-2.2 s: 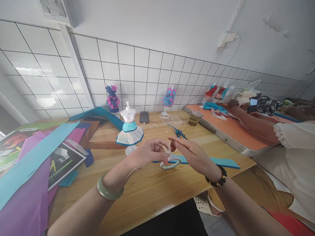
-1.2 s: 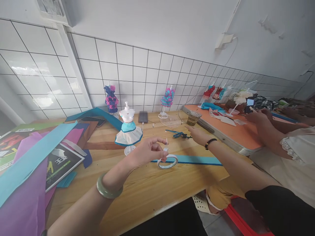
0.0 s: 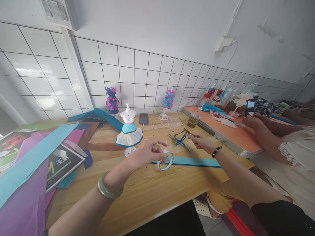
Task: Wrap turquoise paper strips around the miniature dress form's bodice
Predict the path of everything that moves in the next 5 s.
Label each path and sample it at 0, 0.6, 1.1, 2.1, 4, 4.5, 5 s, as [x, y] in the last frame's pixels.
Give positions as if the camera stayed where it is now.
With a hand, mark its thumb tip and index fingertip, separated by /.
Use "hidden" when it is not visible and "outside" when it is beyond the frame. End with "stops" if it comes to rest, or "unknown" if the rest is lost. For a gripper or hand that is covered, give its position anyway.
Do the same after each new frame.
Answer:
yellow and black snips: [192, 135] [195, 137] [193, 140] [193, 131] [195, 115] [197, 108] [189, 119]
thin tangled teal strip: [180, 138] [181, 139] [180, 140] [182, 138] [187, 137] [186, 134] [181, 136]
left hand: [170, 155]/[167, 147] [171, 157]/[167, 149] [171, 158]/[168, 150] [171, 157]/[169, 151] stops
right hand: [188, 136]/[189, 140] [186, 136]/[188, 139] [186, 138]/[189, 142] [190, 132]/[190, 131] [190, 118]/[191, 117] [196, 113]/[196, 112] [186, 121]/[187, 120]

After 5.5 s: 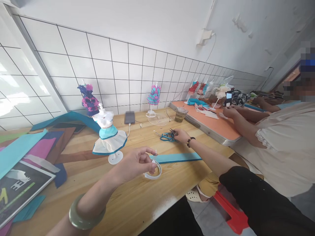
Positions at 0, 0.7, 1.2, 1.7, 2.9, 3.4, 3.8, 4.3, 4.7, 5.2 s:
yellow and black snips: [174, 132] [174, 131] [174, 129] [174, 133] [169, 145] [163, 163] [159, 165] [160, 165] [163, 153] [167, 143]
left hand: [158, 165]/[156, 157] [159, 166]/[157, 158] [158, 166]/[157, 159] [159, 167]/[157, 161] [158, 166]/[157, 158] [160, 169]/[159, 159] [161, 174]/[162, 163] [161, 172]/[161, 158] [158, 171]/[156, 146] [157, 169]/[154, 145]
right hand: [171, 135]/[171, 134] [171, 133]/[172, 132] [172, 132]/[172, 130] [174, 133]/[175, 132] [171, 143]/[168, 149] [168, 160]/[167, 168] [164, 161]/[164, 168] [165, 163]/[167, 170] [168, 152]/[165, 157] [167, 145]/[166, 140]

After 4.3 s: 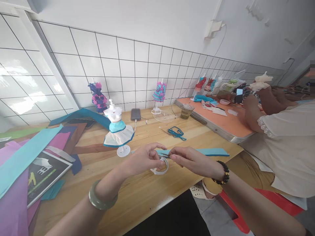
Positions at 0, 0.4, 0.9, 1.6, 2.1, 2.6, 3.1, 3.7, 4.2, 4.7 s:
white tape roll: [160, 167] [159, 167] [160, 166] [159, 163] [174, 144] [194, 141] [206, 139] [198, 142] [208, 144] [204, 147]
yellow and black snips: [166, 156] [169, 146] [172, 138] [178, 138] stops
left hand: [166, 164]/[167, 151] [164, 162]/[162, 141] [162, 160]/[160, 139] [157, 153]/[157, 134] [146, 141]/[144, 122] [154, 143]/[150, 128] [160, 148]/[157, 127] [158, 145]/[157, 130] [158, 141]/[158, 149] [162, 154]/[157, 156]
right hand: [170, 155]/[172, 162] [174, 146]/[170, 151] [172, 141]/[171, 136] [156, 171]/[153, 158] [176, 152]/[174, 148] [191, 152]/[187, 148] [199, 150]/[195, 144] [192, 151]/[188, 148] [204, 146]/[201, 143] [200, 148]/[198, 146]

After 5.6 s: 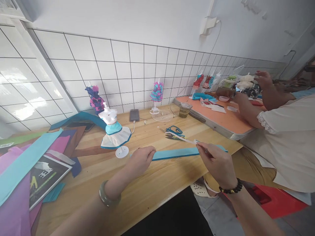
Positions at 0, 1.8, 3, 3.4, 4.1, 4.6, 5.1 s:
white tape roll: [203, 147] [242, 157] [243, 160] [243, 160] [240, 160] [237, 159] [236, 160]
left hand: [153, 151]/[155, 159] [171, 130]/[173, 126] unknown
right hand: [199, 148]/[197, 145] [240, 161]/[238, 157] [244, 166]/[241, 162] [243, 167]/[241, 163] [241, 167]/[238, 163] [240, 167]/[236, 162] [238, 167]/[235, 163]

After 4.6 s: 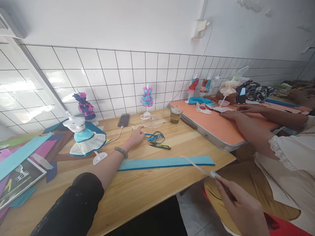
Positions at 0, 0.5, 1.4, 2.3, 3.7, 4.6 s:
white tape roll: [217, 178] [215, 178] [184, 159] [125, 141] [100, 128] [98, 130]
left hand: [144, 135]/[145, 128] [146, 137]/[146, 134] [131, 153]/[137, 149] [83, 151]/[84, 154] [60, 129]/[56, 134] [66, 128]/[60, 134]
right hand: [218, 187]/[216, 181] [215, 188]/[213, 181] [184, 169]/[178, 165] [132, 151]/[124, 149] [99, 119]/[103, 121] [93, 121]/[107, 122]

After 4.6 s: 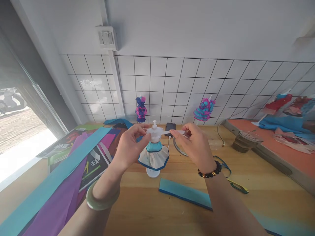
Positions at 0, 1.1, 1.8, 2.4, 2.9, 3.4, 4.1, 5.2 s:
white tape roll: [181, 146] [179, 146] [177, 147] [176, 151] [173, 156] [173, 160] stops
miniature dress form with white and turquoise skirt: [155, 149] [155, 149] [155, 149] [154, 154] [154, 165] [150, 176] [154, 170] [155, 157]
left hand: [151, 135]/[146, 140] [152, 134]/[146, 138] [150, 133]/[144, 137] [147, 133]/[143, 136] [146, 137]/[141, 141] [149, 143]/[146, 143] [155, 141]/[151, 143] [152, 133]/[158, 134]
right hand: [171, 131]/[184, 136] [171, 130]/[183, 136] [169, 131]/[180, 137] [165, 134]/[176, 140] [162, 141]/[173, 145] [160, 156]/[173, 153] [158, 157]/[171, 156] [160, 147]/[174, 151]

